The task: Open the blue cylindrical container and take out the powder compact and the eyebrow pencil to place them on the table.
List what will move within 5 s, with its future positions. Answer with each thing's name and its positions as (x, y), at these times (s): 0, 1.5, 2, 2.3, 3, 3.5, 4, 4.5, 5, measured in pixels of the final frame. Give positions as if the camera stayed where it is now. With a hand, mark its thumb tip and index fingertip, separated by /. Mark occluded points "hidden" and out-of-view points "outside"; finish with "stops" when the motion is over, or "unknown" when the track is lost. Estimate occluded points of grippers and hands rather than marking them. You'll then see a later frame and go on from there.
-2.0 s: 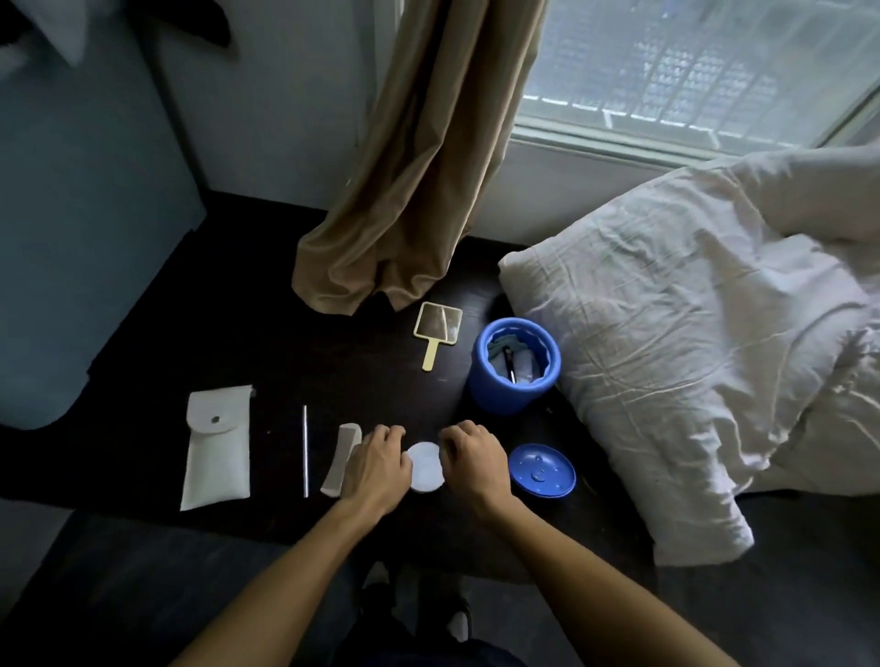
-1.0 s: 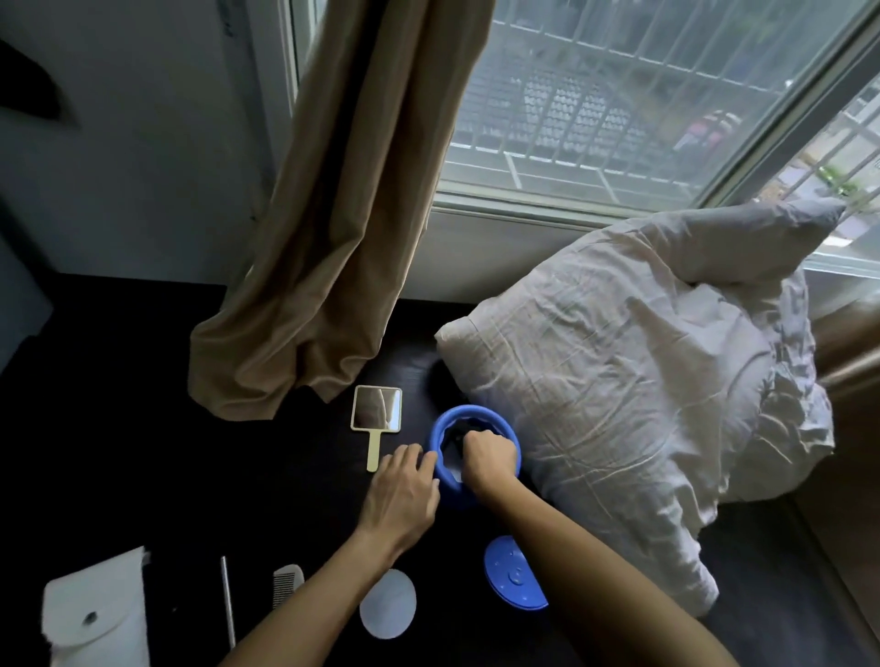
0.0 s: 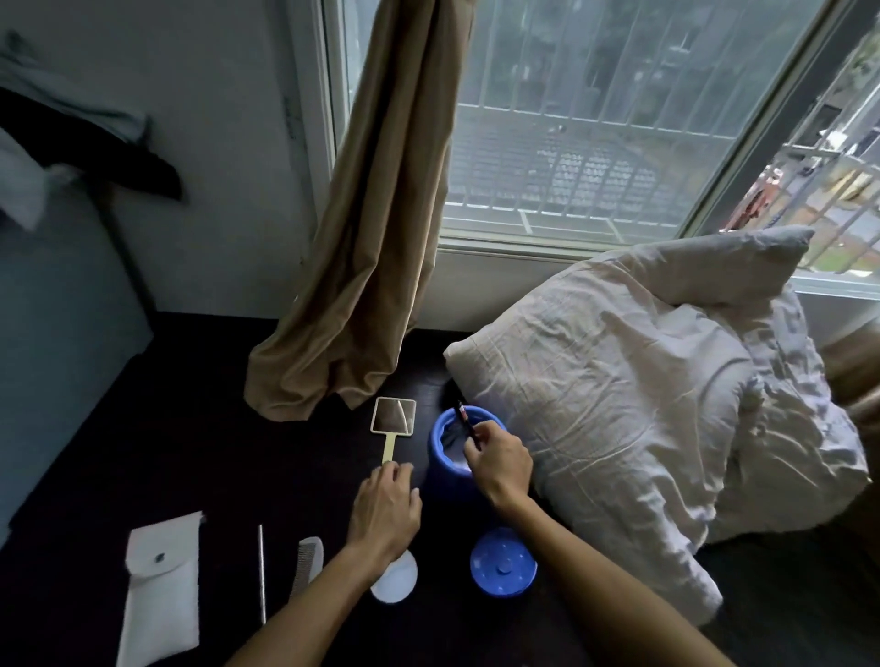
blue lid with yellow knob: (503, 562) (500, 564) (493, 560) (463, 562) (544, 494) (466, 424) (470, 437) stops
slim black lipstick tube: (467, 424) (425, 580) stops
left hand: (418, 484)/(412, 463) (434, 565)/(430, 545) (449, 567)/(447, 550) (441, 560)/(438, 544) (443, 523)/(439, 503) (413, 495)/(415, 476) (414, 502)/(414, 482) (404, 499)/(403, 478) (371, 510)/(366, 496)
right hand: (471, 440)/(472, 433) (520, 541)/(524, 533) (536, 578)/(512, 554) (505, 565)/(488, 552) (563, 493)/(564, 488) (476, 427)/(478, 428) (462, 468)/(470, 457) (466, 455)/(464, 453) (434, 476)/(426, 454)

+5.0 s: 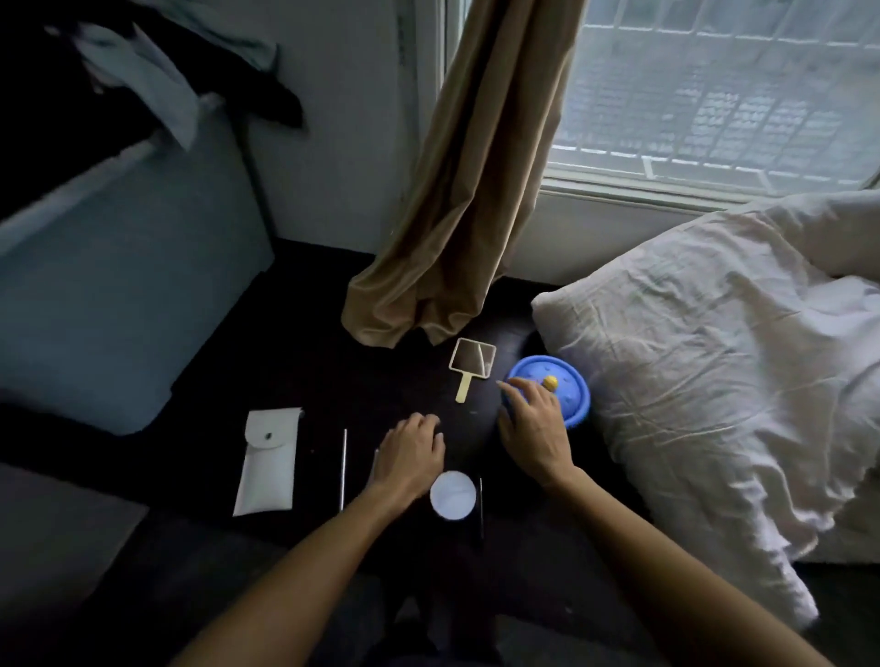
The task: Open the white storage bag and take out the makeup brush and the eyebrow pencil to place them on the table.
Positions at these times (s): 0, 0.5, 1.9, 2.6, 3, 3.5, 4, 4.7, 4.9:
white snap pouch: (268, 461) (268, 461) (268, 459) (235, 390) (198, 400) (196, 451) (210, 453) (217, 437) (219, 434)
left hand: (441, 431)/(437, 419) (332, 476)/(325, 466) (245, 454)/(234, 442) (248, 417)/(223, 367) (213, 447)/(186, 382) (223, 472)/(174, 412) (235, 473)/(199, 404) (227, 472)/(197, 399) (232, 462)/(195, 394)
right hand: (504, 412)/(499, 391) (387, 460)/(381, 446) (273, 451)/(265, 452) (219, 373)/(229, 385) (236, 343)/(241, 339) (232, 428)/(216, 402) (230, 421)/(233, 441) (250, 367)/(241, 384) (259, 352)/(247, 371)

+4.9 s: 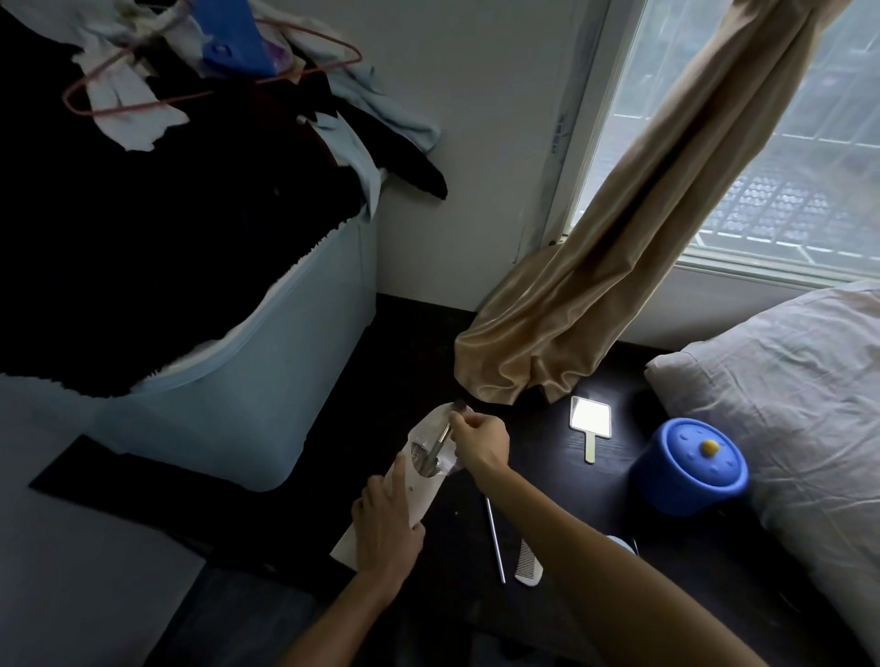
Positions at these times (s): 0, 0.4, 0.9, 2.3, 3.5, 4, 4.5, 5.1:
white snap pouch: (401, 495) (376, 497) (356, 494) (353, 489) (364, 488) (363, 477) (367, 485) (340, 516)
silver makeup brush: (443, 437) (477, 425) (453, 500) (389, 491) stops
thin small-tipped makeup brush: hidden hidden hidden hidden (401, 418) (375, 439) hidden hidden
left hand: (423, 526)/(394, 454) (395, 523)/(361, 458) (381, 511)/(348, 460) (372, 504)/(343, 459) (387, 509)/(349, 453) (388, 497)/(351, 443) (386, 515)/(348, 454) (370, 512)/(326, 457)
right hand: (455, 413)/(446, 432) (503, 389)/(493, 401) (468, 457)/(461, 472) (424, 450)/(425, 451) (414, 390)/(415, 392) (366, 435)/(378, 448) (411, 404)/(423, 401) (362, 495)/(350, 480)

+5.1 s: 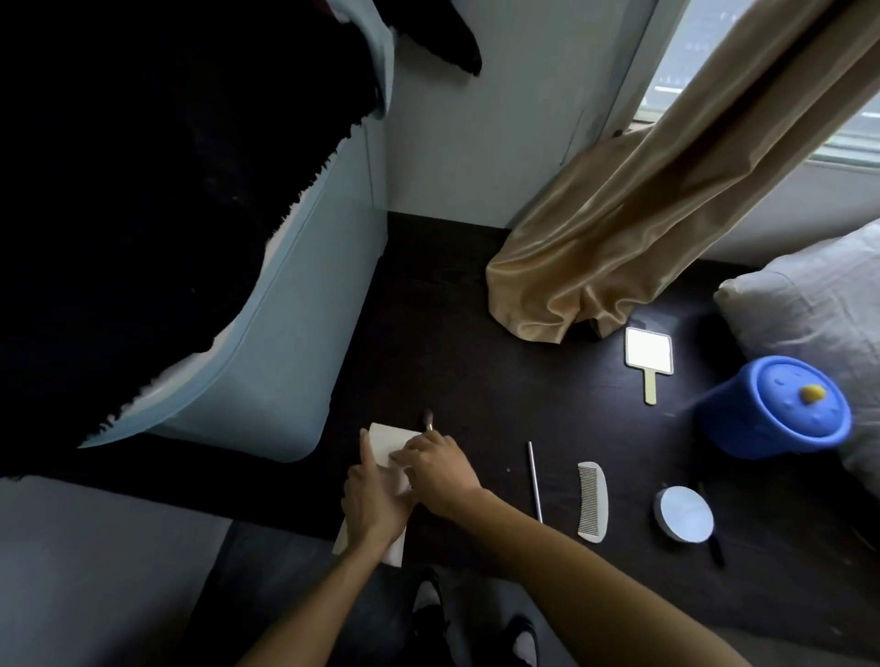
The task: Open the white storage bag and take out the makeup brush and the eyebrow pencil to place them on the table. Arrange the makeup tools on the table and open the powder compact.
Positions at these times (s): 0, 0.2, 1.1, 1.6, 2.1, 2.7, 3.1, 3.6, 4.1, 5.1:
white snap pouch: (385, 488) (370, 478) (359, 478) stops
thin silver eyebrow pencil: (535, 483) (535, 483) (535, 483) (552, 466) (594, 425) (613, 437) (606, 436) (561, 459) (514, 471) (504, 490)
small silver pencil cap: hidden hidden hidden hidden hidden hidden hidden (626, 427) (537, 483) (506, 472)
left hand: (419, 485)/(360, 429) (401, 477)/(367, 431) (521, 509)/(517, 466) (530, 510)/(521, 477) (582, 414)/(584, 421) (597, 440)/(595, 436) (578, 446)/(584, 456) (554, 462)/(563, 474) (512, 474)/(509, 471) (595, 498)/(592, 499)
right hand: (409, 469)/(392, 451) (416, 472)/(405, 446) (571, 505)/(568, 512) (552, 496)/(549, 497) (588, 463)/(582, 463) (624, 405)/(613, 408) (636, 400)/(619, 402) (633, 412)/(622, 415) (538, 463)/(538, 467) (737, 547)/(741, 548)

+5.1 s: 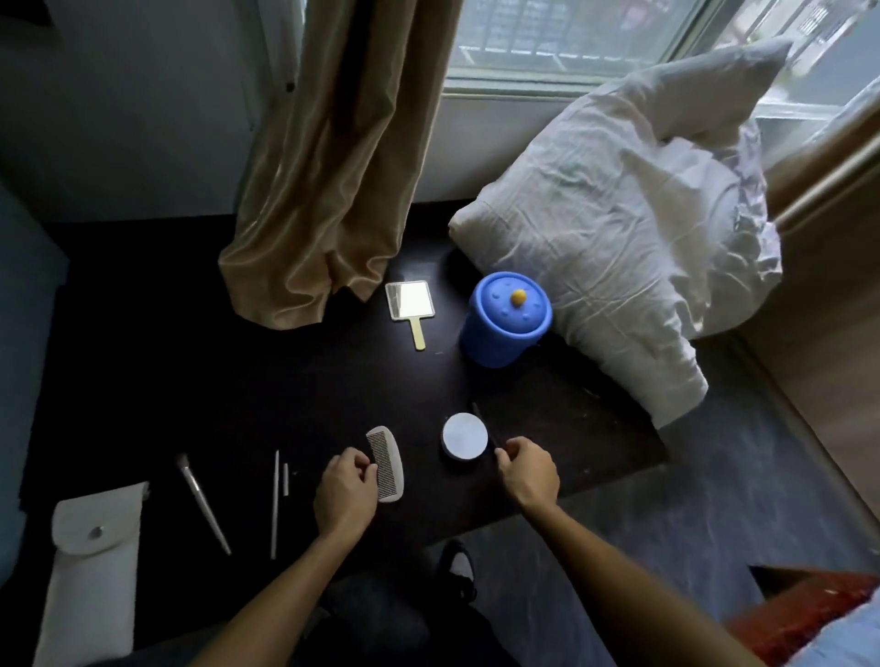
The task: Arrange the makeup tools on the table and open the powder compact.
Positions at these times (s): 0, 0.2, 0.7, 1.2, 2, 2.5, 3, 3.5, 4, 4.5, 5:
slim black lipstick tube: (490, 435) (491, 427) (471, 368) (450, 361) (435, 332) (443, 332) (503, 286) (450, 336) (428, 399) (423, 456) (416, 460)
black lipstick cap: hidden hidden hidden hidden hidden hidden (365, 420) (360, 443) (343, 468) (356, 486) (364, 484)
left hand: (372, 465)/(370, 466) (411, 463)/(410, 457) (466, 387)/(471, 401) (446, 386)/(438, 377) (433, 372)/(417, 356) (421, 365)/(419, 369) (368, 422)/(376, 444) (378, 436)/(370, 440) (353, 473)/(348, 478) (367, 491)/(357, 493) (366, 489)/(353, 484)
right hand: (500, 447)/(506, 446) (493, 442)/(501, 439) (475, 393)/(472, 386) (447, 359)/(442, 354) (431, 312)/(424, 325) (440, 314)/(435, 329) (502, 263)/(495, 282) (453, 344)/(450, 342) (420, 419)/(421, 417) (416, 467)/(418, 463) (410, 471)/(416, 461)

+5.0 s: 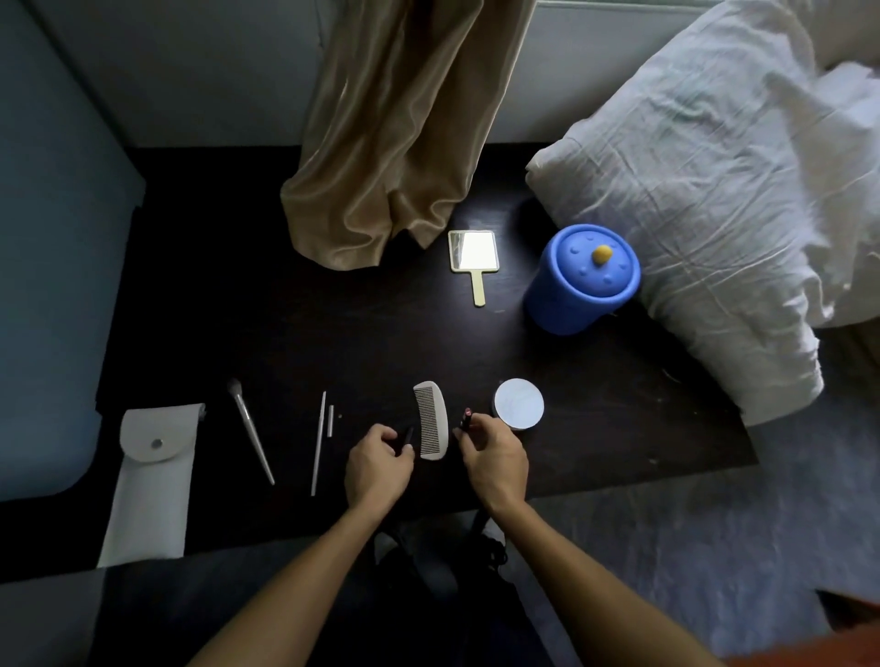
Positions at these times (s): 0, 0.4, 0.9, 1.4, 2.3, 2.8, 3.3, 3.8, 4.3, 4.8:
slim black lipstick tube: (465, 421) (468, 430) (469, 429) (466, 440) (440, 456) (445, 454) (465, 387) (470, 407) stops
left hand: (410, 442)/(397, 435) (398, 447)/(390, 438) (403, 451)/(397, 439) (401, 454)/(396, 441) (380, 442)/(383, 434) (388, 432)/(393, 424) (405, 426)/(410, 416) (411, 425)/(417, 419) stops
right hand: (457, 431)/(465, 422) (458, 434)/(465, 428) (461, 432)/(468, 427) (460, 440)/(464, 433) (434, 451)/(445, 446) (463, 462)/(456, 445) (461, 398)/(469, 396) (461, 409)/(469, 404) stops

